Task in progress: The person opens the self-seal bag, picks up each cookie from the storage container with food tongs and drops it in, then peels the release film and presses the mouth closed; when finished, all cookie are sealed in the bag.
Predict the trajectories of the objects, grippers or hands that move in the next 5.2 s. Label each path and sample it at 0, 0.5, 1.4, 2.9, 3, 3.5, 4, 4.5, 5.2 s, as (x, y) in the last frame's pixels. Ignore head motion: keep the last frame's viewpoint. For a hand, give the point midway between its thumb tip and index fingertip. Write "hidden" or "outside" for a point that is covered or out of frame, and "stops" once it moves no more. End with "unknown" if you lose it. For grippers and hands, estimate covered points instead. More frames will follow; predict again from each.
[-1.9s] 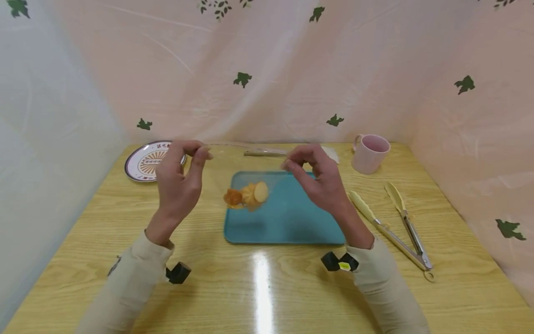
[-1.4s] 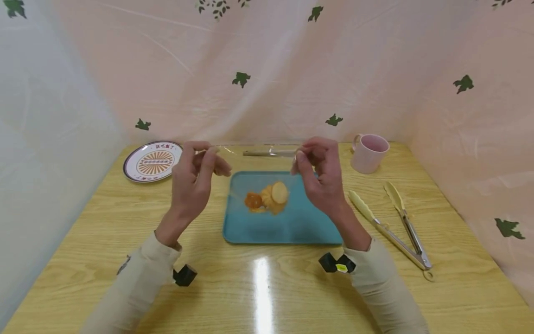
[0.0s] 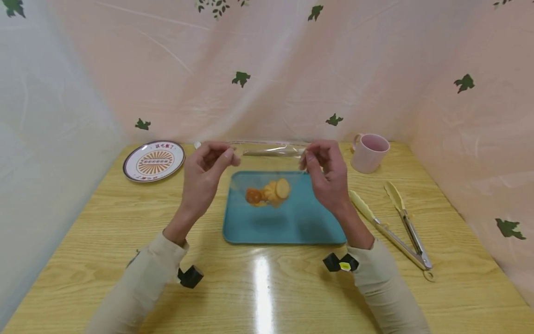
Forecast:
clear self-seal bag with cookies: (267, 176) (260, 181) (254, 195) (256, 199) (256, 199) (256, 195) (259, 192) (259, 190) (255, 190)
thin clear release film strip: hidden hidden hidden hidden hidden (266, 153) (281, 150) (300, 149) (314, 150)
left hand: (234, 151) (240, 151) (252, 161) (254, 166) (254, 165) (251, 165) (246, 164) (242, 162) (235, 160)
right hand: (309, 152) (303, 150) (251, 155) (258, 154) (259, 153) (269, 145) (294, 142) (321, 141) (343, 139)

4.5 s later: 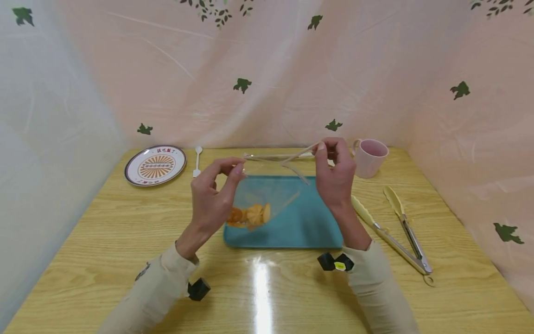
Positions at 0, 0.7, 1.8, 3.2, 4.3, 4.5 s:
clear self-seal bag with cookies: (260, 193) (256, 192) (249, 192) (242, 194) stops
thin clear release film strip: (300, 153) (318, 153) (325, 156) (302, 199) (296, 212) (297, 210)
left hand: (244, 165) (237, 163) (229, 160) stops
right hand: (321, 145) (342, 144) (364, 141) (317, 177) (306, 191) (307, 193)

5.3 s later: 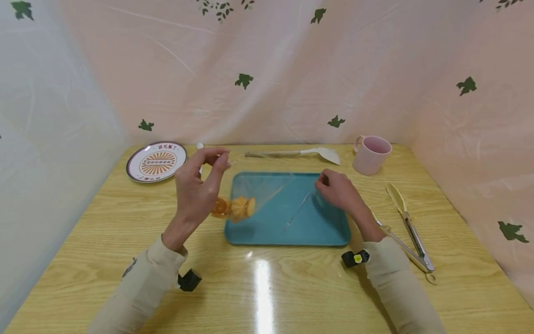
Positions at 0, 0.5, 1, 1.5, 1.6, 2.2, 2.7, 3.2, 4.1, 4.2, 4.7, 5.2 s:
clear self-seal bag with cookies: (244, 191) (249, 191) (248, 192) (245, 190) (244, 191) (259, 190) (269, 191) (272, 191) (269, 189) (269, 188) (268, 186) (257, 191)
left hand: (228, 155) (233, 155) (230, 153) (230, 153) (230, 153) (223, 152) (226, 153) (228, 150) (231, 154) (231, 153) (233, 152) (256, 162)
right hand: (317, 183) (288, 184) (296, 182) (281, 182) (281, 182) (298, 173) (310, 164) (316, 168) (313, 168) (313, 163) (311, 168) (290, 176)

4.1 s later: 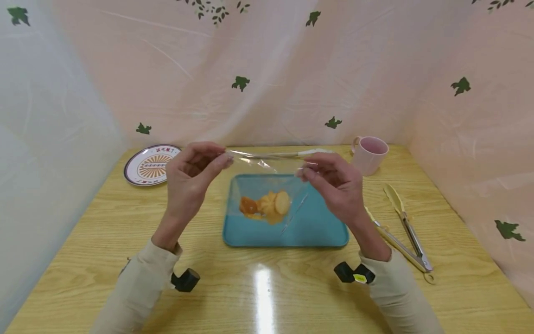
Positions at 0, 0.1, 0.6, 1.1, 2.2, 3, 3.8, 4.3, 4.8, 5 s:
clear self-seal bag with cookies: (264, 189) (265, 189) (264, 187) (253, 192) (261, 203) (254, 199) (249, 198) (258, 198) stops
left hand: (226, 155) (227, 154) (229, 153) (252, 163) (257, 177) (237, 170) (233, 169) (230, 169) stops
right hand: (308, 168) (308, 163) (306, 168) (285, 177) (264, 185) (291, 194) (294, 198) (302, 188) (306, 184) (303, 183)

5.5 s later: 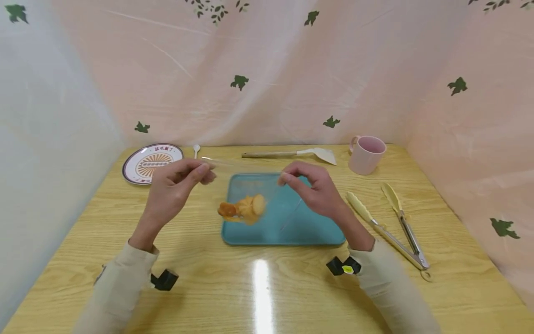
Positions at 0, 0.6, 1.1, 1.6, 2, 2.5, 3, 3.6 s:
clear self-seal bag with cookies: (242, 192) (214, 195) (195, 204) (185, 216) (186, 217) (190, 210) stops
left hand: (210, 170) (180, 174) (156, 183) (147, 193) (151, 192) (166, 178) stops
right hand: (283, 180) (251, 181) (229, 191) (219, 202) (218, 198) (220, 183) stops

